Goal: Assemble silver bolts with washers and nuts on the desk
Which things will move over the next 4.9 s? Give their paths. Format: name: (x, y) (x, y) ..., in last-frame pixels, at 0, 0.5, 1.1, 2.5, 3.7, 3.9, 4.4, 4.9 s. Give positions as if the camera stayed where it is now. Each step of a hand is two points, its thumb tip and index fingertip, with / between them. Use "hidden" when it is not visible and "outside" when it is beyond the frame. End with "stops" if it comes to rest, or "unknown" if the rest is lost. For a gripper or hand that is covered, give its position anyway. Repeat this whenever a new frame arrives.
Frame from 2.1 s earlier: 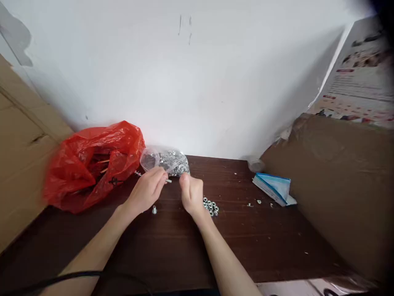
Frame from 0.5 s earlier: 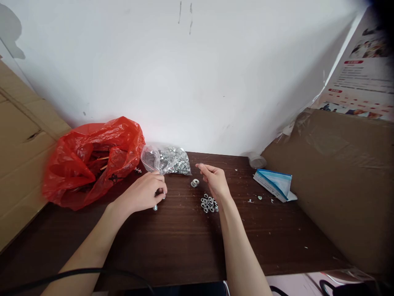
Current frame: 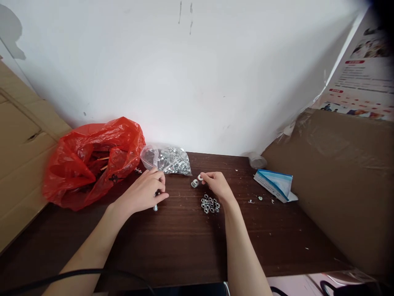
silver bolt: hidden hidden hidden hidden hidden (220, 177) (185, 188) (180, 183)
left hand: (169, 195)/(162, 199) (170, 193)/(167, 196) (171, 192)/(169, 194) (170, 186)/(171, 189) (171, 186)/(171, 189) (169, 184)/(174, 185) (179, 188)/(186, 181) (176, 183)/(177, 183)
right hand: (200, 173)/(202, 184) (196, 177)/(199, 183) (196, 176)/(201, 184) (203, 174)/(204, 177) (204, 190)/(209, 193) (222, 159)/(209, 165) (191, 163)/(175, 171) (181, 171)/(177, 170)

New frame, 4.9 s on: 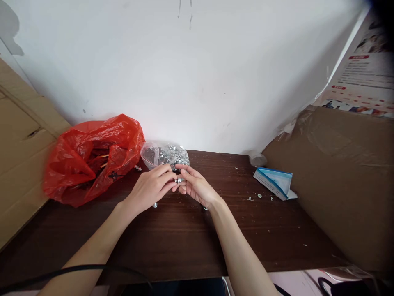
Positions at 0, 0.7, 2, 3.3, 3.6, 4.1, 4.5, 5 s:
silver bolt: (179, 180) (172, 174) (173, 176) (170, 175) (170, 176) (169, 173) stops
left hand: (175, 181)/(176, 181) (167, 175)/(171, 174) (170, 177)/(173, 177) (167, 173)/(166, 181) (168, 174)/(167, 181) (167, 172)/(166, 178) stops
right hand: (180, 169)/(176, 168) (172, 176)/(172, 173) (176, 167)/(175, 184) (174, 172)/(175, 185) (174, 171)/(173, 183) (173, 171)/(173, 180) (173, 173)/(172, 179) (172, 174)/(172, 173)

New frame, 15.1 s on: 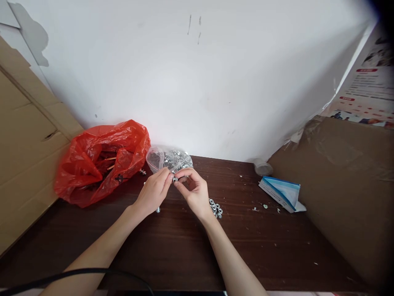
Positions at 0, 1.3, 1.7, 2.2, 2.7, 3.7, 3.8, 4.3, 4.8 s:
silver bolt: (173, 177) (173, 177) (171, 172) (169, 168) (168, 168) (171, 171) (172, 173) (176, 177) (177, 174)
silver hex nut: (175, 179) (175, 179) (160, 228) (159, 229) (218, 204) hidden hidden hidden hidden
left hand: (172, 175)/(169, 184) (171, 175)/(169, 184) (168, 173)/(167, 181) (167, 171)/(168, 176) (166, 171)/(168, 175) (168, 173)/(170, 178) (169, 174)/(170, 179) (176, 176)/(175, 180) (176, 177)/(180, 175)
right hand: (176, 182)/(176, 177) (176, 179)/(177, 178) (173, 195)/(171, 194) (159, 232)/(155, 230) (219, 204)/(219, 203) (180, 185)/(176, 173) (172, 183)/(169, 171) (192, 183)/(188, 177) (200, 187)/(197, 183)

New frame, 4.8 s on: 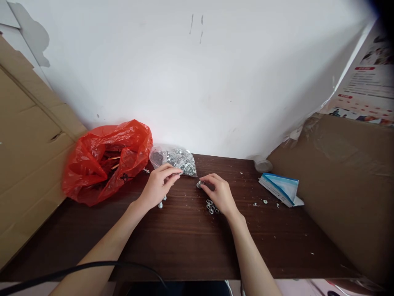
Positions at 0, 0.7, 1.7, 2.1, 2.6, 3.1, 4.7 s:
silver bolt: (181, 173) hidden hidden hidden hidden (175, 191) (175, 191)
silver flat washer: (199, 184) (200, 184) (200, 184) (200, 184) (200, 184) (198, 182) (185, 219)
left hand: (179, 175)/(184, 173) (179, 191)/(179, 194) (178, 192)/(177, 193) (176, 191)/(175, 193) (178, 187)/(182, 180) (184, 187)/(190, 181) (168, 284)/(178, 240)
right hand: (203, 184)/(200, 181) (203, 184)/(199, 181) (201, 188)/(198, 180) (200, 187)/(198, 180) (200, 187)/(198, 181) (198, 185)/(197, 179) outside/(174, 289)

